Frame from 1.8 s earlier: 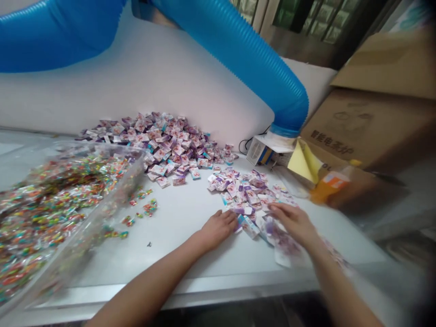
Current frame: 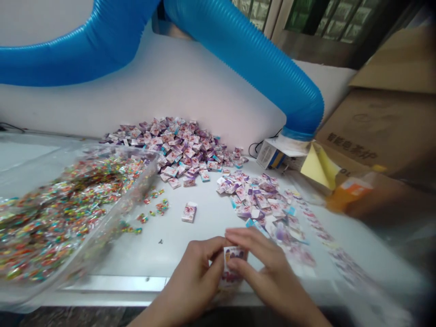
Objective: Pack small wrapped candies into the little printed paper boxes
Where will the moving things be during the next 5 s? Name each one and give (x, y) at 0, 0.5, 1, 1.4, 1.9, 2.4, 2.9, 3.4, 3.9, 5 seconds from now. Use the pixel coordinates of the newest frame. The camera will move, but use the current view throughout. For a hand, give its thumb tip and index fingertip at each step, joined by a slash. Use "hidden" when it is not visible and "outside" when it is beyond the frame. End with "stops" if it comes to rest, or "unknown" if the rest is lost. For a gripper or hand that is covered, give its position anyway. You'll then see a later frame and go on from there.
small printed paper box: (189, 213) (189, 213) (189, 213) (189, 213) (189, 213) (189, 213) (195, 224) (188, 236) (155, 257) (176, 252)
nail sticker sheet: (232, 266) (212, 284) (203, 286) (205, 269) (208, 263) (214, 240) (209, 214) (191, 232) hidden hidden
left hand: (228, 250)/(240, 254) (217, 258)/(218, 258) (211, 264)/(209, 260) (209, 267)/(207, 268) (200, 269)/(206, 253) (202, 226)/(195, 234) (194, 229)/(196, 218) (184, 243)/(185, 229) (158, 260)/(154, 247) (179, 254)/(175, 241)
right hand: (235, 257)/(229, 236) (219, 237)/(213, 235) (207, 249)/(201, 249) (209, 254)/(206, 257) (204, 253)/(206, 254) (219, 231)/(217, 236) (216, 213)/(217, 210) (194, 230)/(190, 228) (153, 194)/(152, 193) (181, 214)/(180, 214)

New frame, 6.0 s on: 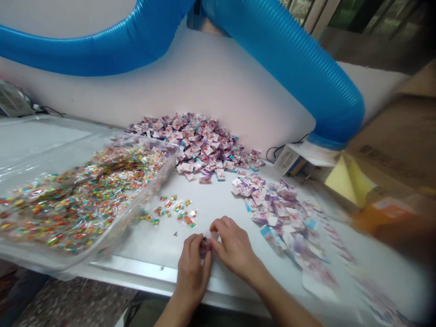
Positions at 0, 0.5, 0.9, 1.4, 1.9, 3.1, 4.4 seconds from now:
small printed paper box: (206, 243) (199, 250) (198, 247) (195, 244) (197, 247) hidden hidden
nail sticker sheet: hidden hidden hidden hidden hidden (357, 261) (224, 259)
left hand: (205, 247)/(204, 235) (200, 250)/(197, 249) (194, 249)/(192, 243) (195, 241)/(195, 238) (196, 242)/(193, 240) (198, 242)/(191, 242) (228, 255)/(221, 264)
right hand: (214, 238)/(210, 230) (203, 252)/(200, 258) (201, 250)/(199, 247) (201, 243)/(194, 254) (208, 255)/(199, 235) (354, 229)/(350, 233) (232, 243)/(230, 249)

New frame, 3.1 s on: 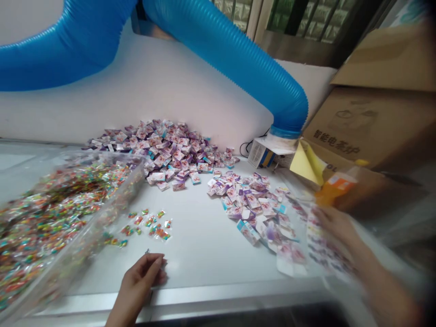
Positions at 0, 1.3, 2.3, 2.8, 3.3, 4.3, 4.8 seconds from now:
nail sticker sheet: (320, 236) (193, 270) (201, 249) (202, 253) (203, 252) (196, 238) hidden
small printed paper box: hidden hidden hidden hidden hidden (184, 244) (155, 260)
left hand: (166, 259)/(163, 259) (196, 265)/(192, 276) (198, 244)/(196, 260) (220, 173)/(221, 168) (213, 183)/(215, 184) (185, 249)/(187, 230) (155, 271)/(157, 256)
right hand: (314, 209)/(312, 213) (199, 251)/(199, 258) (206, 244)/(205, 256) (208, 251)/(205, 257) (208, 249)/(205, 255) (201, 233)/(200, 234) (164, 229)/(165, 234)

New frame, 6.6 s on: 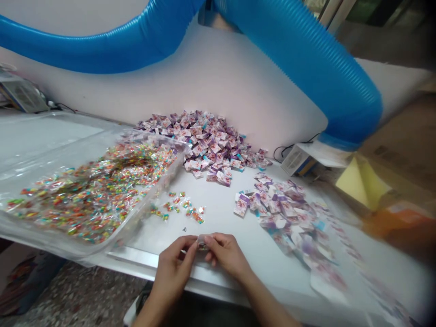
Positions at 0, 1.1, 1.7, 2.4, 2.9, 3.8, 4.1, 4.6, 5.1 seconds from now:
small printed paper box: hidden hidden hidden hidden (205, 226) (213, 238) (206, 245) stops
nail sticker sheet: hidden hidden hidden hidden hidden (377, 252) (412, 317) (244, 272) (233, 268)
left hand: (197, 245)/(199, 246) (199, 240)/(198, 240) (198, 244)/(197, 232) (195, 243)/(195, 237) (216, 230)/(208, 218) (220, 242)/(211, 227) (271, 255)/(267, 220) (248, 243)/(252, 238) (237, 251)/(236, 263)
right hand: (204, 236)/(202, 248) (206, 243)/(201, 254) (208, 252)/(197, 240) (220, 181)/(222, 176) (216, 242)/(206, 237) (389, 228)/(380, 230) (401, 268)/(379, 269) (249, 255)/(247, 238) (237, 248)/(237, 252)

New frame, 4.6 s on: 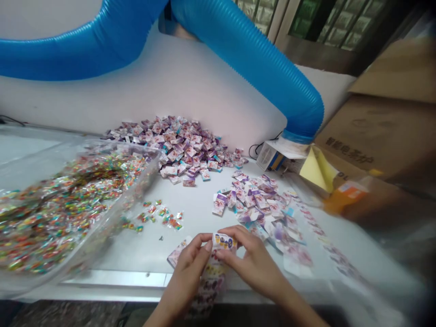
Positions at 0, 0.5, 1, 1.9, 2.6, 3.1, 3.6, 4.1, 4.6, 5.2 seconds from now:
small printed paper box: (178, 253) (178, 253) (178, 253) (178, 253) (184, 246) (188, 248) (185, 252) (172, 254) (182, 254) (182, 255)
nail sticker sheet: (214, 271) (204, 269) (193, 289) (202, 277) (210, 256) (200, 239) hidden hidden hidden hidden
small wrapped candy: hidden hidden hidden hidden hidden hidden hidden (180, 217) (186, 243) hidden
left hand: (215, 241)/(222, 236) (207, 251)/(209, 264) (201, 269)/(203, 268) (200, 283)/(205, 248) (193, 253)/(187, 246) (188, 255)/(189, 236) (185, 261)/(191, 249) (175, 257)/(174, 243) (185, 254)/(183, 241) (184, 263)/(181, 250)
right hand: (219, 253)/(218, 237) (208, 248)/(209, 252) (204, 264)/(199, 253) (201, 266)/(205, 259) (213, 252)/(216, 264) (209, 235)/(206, 242) (193, 252)/(196, 249) (182, 216)/(183, 217) (191, 242)/(191, 245) (183, 250)/(183, 257)

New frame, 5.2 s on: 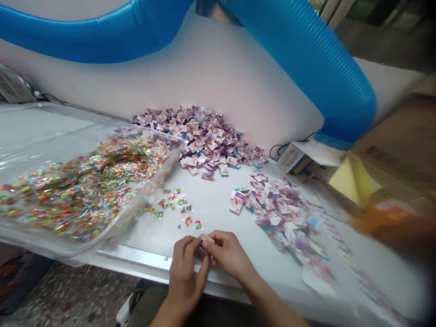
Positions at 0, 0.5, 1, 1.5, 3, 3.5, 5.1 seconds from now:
small printed paper box: (203, 247) (197, 254) (200, 252) (199, 250) (191, 251) (220, 204) hidden
left hand: (203, 255)/(202, 242) (199, 248)/(197, 246) (198, 250)/(191, 251) (199, 246)/(195, 246) (192, 250)/(196, 244) (192, 243)/(193, 235) (222, 232)/(219, 220)
right hand: (203, 242)/(202, 248) (200, 251)/(193, 253) (205, 250)/(197, 248) (204, 247)/(197, 244) (200, 255)/(189, 242) (228, 211)/(218, 209) (354, 244)/(351, 246)

